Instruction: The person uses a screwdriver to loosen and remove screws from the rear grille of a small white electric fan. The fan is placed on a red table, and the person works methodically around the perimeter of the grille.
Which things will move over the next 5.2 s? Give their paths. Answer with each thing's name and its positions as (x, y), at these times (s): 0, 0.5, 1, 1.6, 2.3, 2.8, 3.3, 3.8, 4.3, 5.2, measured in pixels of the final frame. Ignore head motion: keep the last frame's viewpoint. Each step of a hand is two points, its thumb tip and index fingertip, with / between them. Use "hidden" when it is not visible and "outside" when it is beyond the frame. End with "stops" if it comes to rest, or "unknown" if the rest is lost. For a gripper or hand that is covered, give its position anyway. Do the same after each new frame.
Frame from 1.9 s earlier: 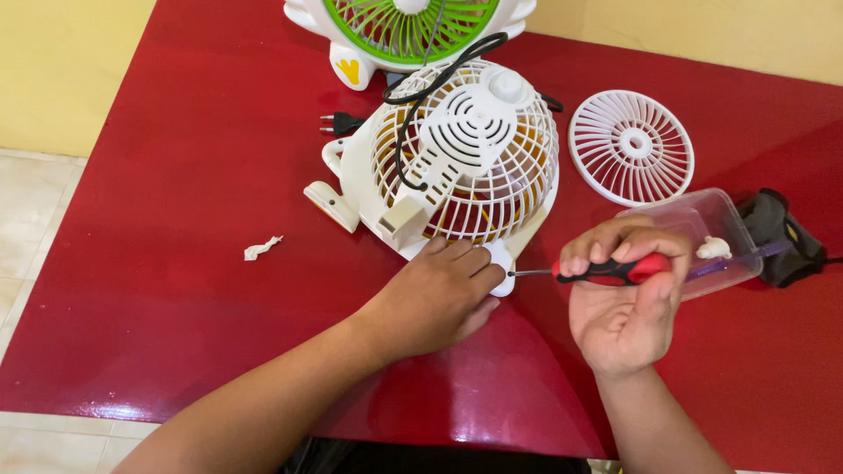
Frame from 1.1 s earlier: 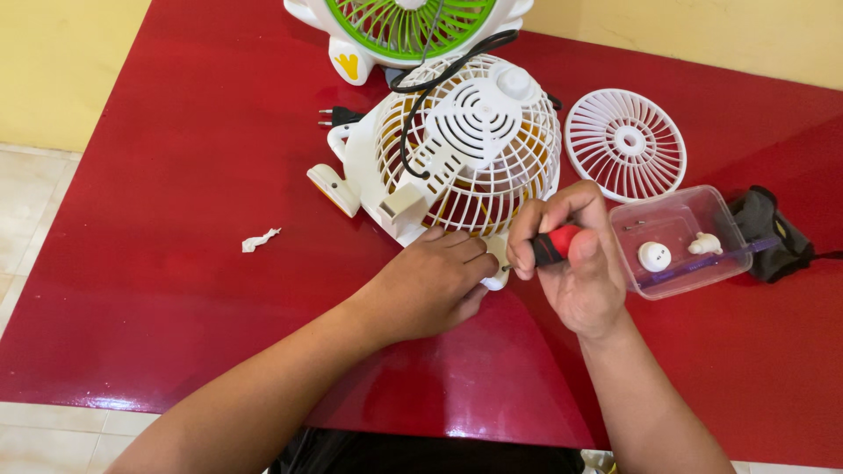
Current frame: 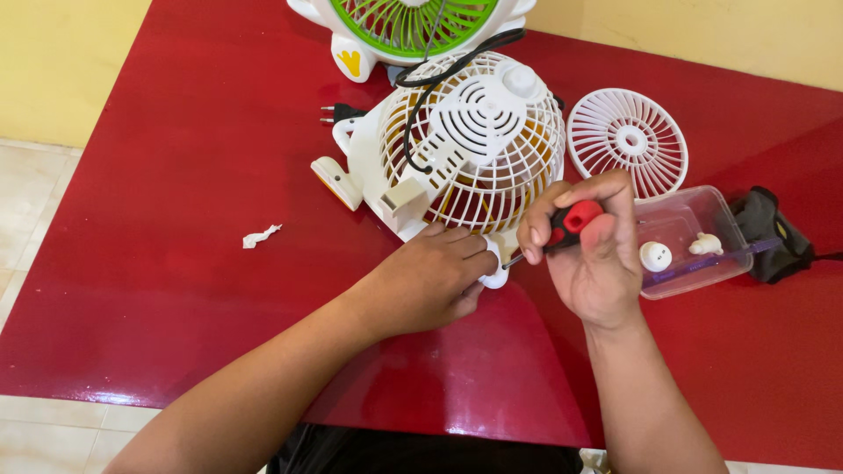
red and black screwdriver: (564, 229) (565, 227) (558, 239) (568, 225) (565, 220) (577, 231) (576, 229) (573, 238) (577, 231) (583, 233)
right hand: (613, 229)/(573, 207) (608, 230)/(571, 206) (617, 224)/(551, 232) (633, 212)/(563, 213) (628, 209)/(556, 215) (653, 206)/(568, 221) (644, 214)/(565, 222) (646, 227)/(562, 221) (649, 226)/(558, 239) (648, 243)/(583, 214)

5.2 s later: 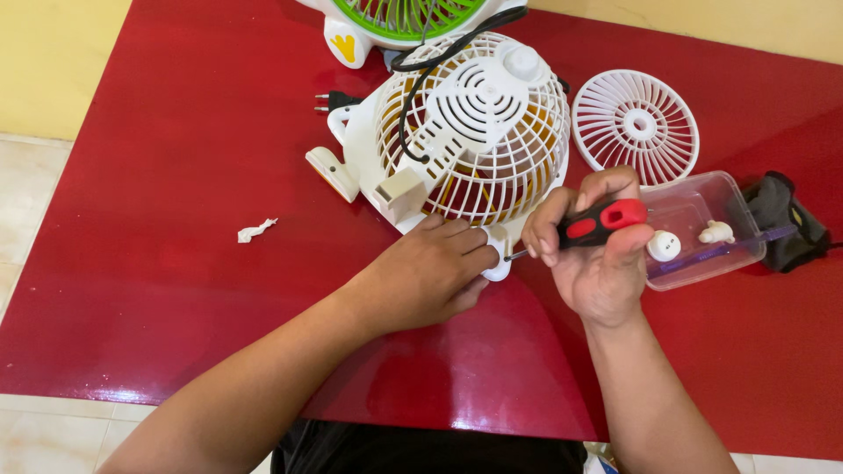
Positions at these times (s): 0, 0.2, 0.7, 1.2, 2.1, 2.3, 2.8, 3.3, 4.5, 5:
red and black screwdriver: (586, 226) (590, 208) (591, 221) (581, 227) (573, 237) (564, 241) (556, 230) (569, 241) (570, 233) (578, 238)
small white fan with orange blades: (462, 140) (459, 141) (460, 138) (460, 141) (460, 138) (461, 138) (449, 150) stops
left hand: (479, 289)/(487, 270) (489, 284)/(500, 252) (475, 251)/(517, 212) (469, 252)/(507, 211) (472, 250)/(502, 217) (470, 252)/(507, 217) (531, 274)/(546, 171) (535, 278)/(549, 244) (534, 267)/(531, 237) (506, 245)/(529, 220)
right hand: (656, 237)/(586, 206) (664, 205)/(583, 189) (659, 224)/(593, 192) (646, 235)/(580, 206) (610, 261)/(584, 208) (596, 260)/(583, 206) (583, 240)/(591, 201) (572, 260)/(607, 234) (581, 248)/(622, 198) (590, 249)/(623, 195)

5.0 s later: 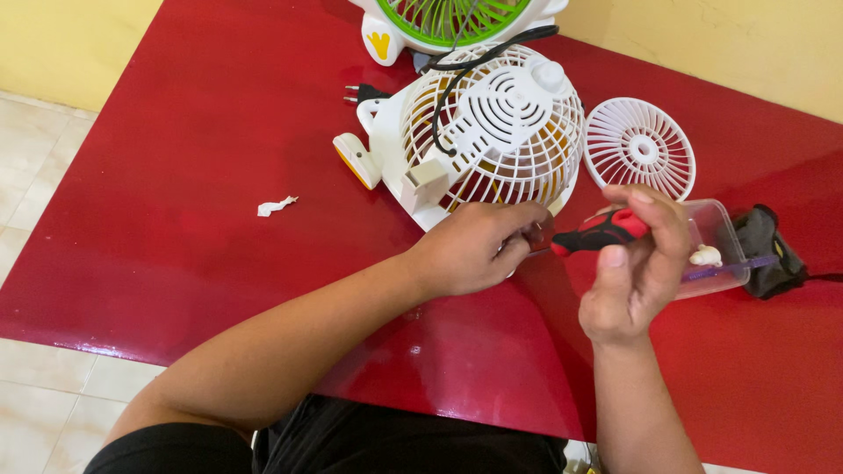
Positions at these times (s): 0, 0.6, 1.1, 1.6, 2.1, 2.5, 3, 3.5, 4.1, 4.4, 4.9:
red and black screwdriver: (595, 236) (598, 230) (606, 240) (610, 243) (609, 246) (607, 250) (583, 264) (580, 258) (595, 239) (591, 236) (602, 236)
left hand: (523, 242)/(546, 221) (522, 254)/(555, 208) (519, 249)/(553, 202) stops
right hand: (605, 246)/(640, 199) (588, 239)/(642, 193) (611, 251)/(657, 200) (615, 255)/(662, 210) (616, 255)/(656, 214) (608, 261)/(654, 219) (560, 269)/(612, 239) (583, 282)/(615, 239) (614, 254)/(648, 215) (602, 244)/(637, 204) (616, 246)/(651, 199)

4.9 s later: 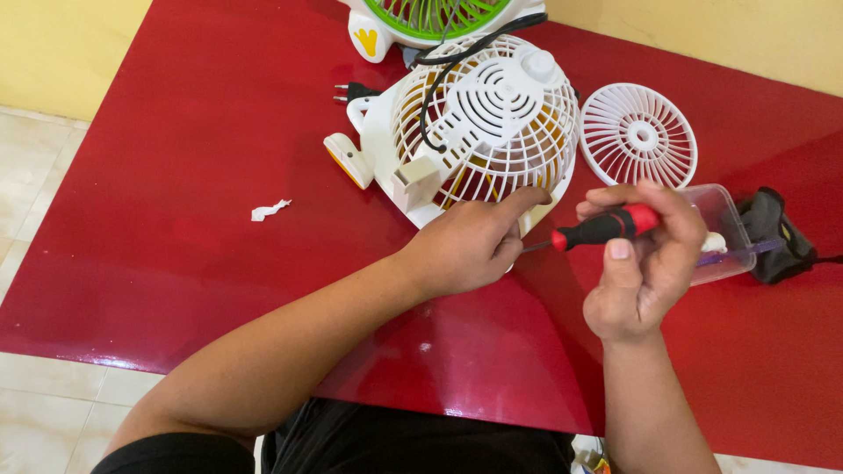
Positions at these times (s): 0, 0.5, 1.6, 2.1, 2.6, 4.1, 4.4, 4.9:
red and black screwdriver: (598, 229) (601, 225) (591, 233) (541, 244) (530, 251) (710, 215) (701, 229) (659, 228)
small white fan with orange blades: (473, 138) (472, 140) (473, 143) (476, 141) (476, 142) (491, 177) (501, 177) (522, 185)
left hand: (514, 243)/(543, 193) (512, 244)/(546, 192) (514, 238)/(541, 203) (512, 226)/(525, 216) (509, 224)/(520, 215) (582, 212)/(567, 112) (557, 230)/(572, 138) (508, 254)/(572, 195)
right hand: (613, 239)/(648, 190) (612, 235)/(648, 191) (567, 237)/(583, 198) (516, 259)/(536, 222) (514, 266)/(530, 231) (703, 203)/(703, 192) (719, 213)/(713, 195) (689, 250)/(694, 208)

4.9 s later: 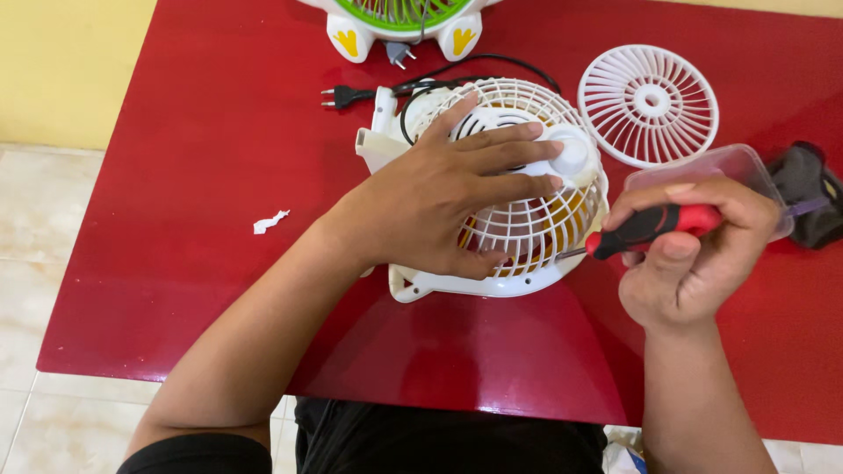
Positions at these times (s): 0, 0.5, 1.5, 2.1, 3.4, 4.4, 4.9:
red and black screwdriver: (643, 229) (608, 264) (568, 286) (561, 270) (549, 252) (559, 226) (555, 211)
small white fan with orange blades: (494, 187) (488, 179) (483, 170) (485, 174) (484, 171) (502, 162) (492, 144)
left hand: (488, 263)/(549, 194) (466, 258)/(544, 188) (466, 264)/(539, 194) (466, 252)/(540, 191) (465, 253)/(539, 182) (482, 240)/(534, 159) (509, 206)/(535, 170)
right hand: (674, 258)/(688, 200) (642, 298)/(659, 236) (560, 308)/(581, 257) (509, 262)/(554, 232) (548, 284)/(575, 234) (534, 249)/(567, 200) (535, 250)/(570, 199)

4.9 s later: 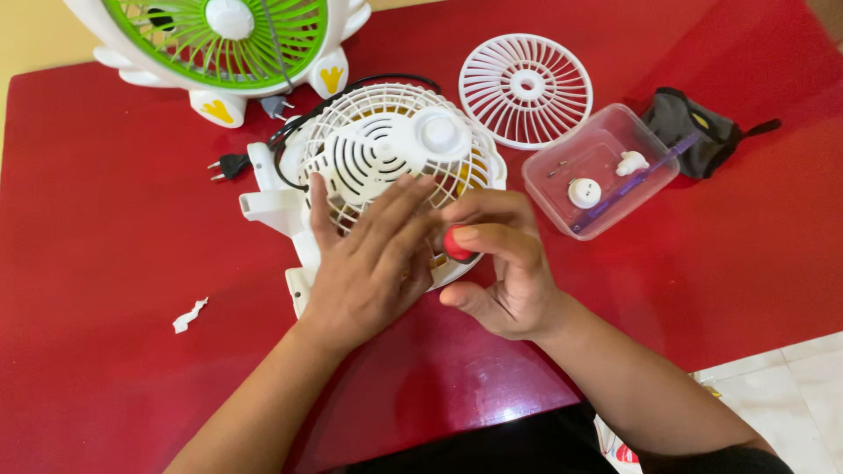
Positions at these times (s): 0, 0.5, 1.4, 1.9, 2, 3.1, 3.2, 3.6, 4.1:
red and black screwdriver: (458, 245) (478, 224) (495, 217) (500, 207) (496, 203) (483, 225) (487, 225) (488, 215) (495, 206)
left hand: (423, 238)/(431, 204) (421, 252)/(436, 210) (426, 267)/(442, 219) (426, 269)/(443, 219) (425, 269)/(442, 219) (417, 266)/(441, 224) (418, 265)/(441, 227) (418, 264)/(446, 226) (416, 261)/(447, 222)
right hand: (452, 285)/(466, 232) (474, 265)/(498, 197) (481, 241)/(522, 179) (474, 224)/(522, 161) (484, 223)/(522, 160) (499, 242)/(516, 195) (486, 238)/(517, 188) (497, 226)/(514, 165) (527, 210)/(532, 171)

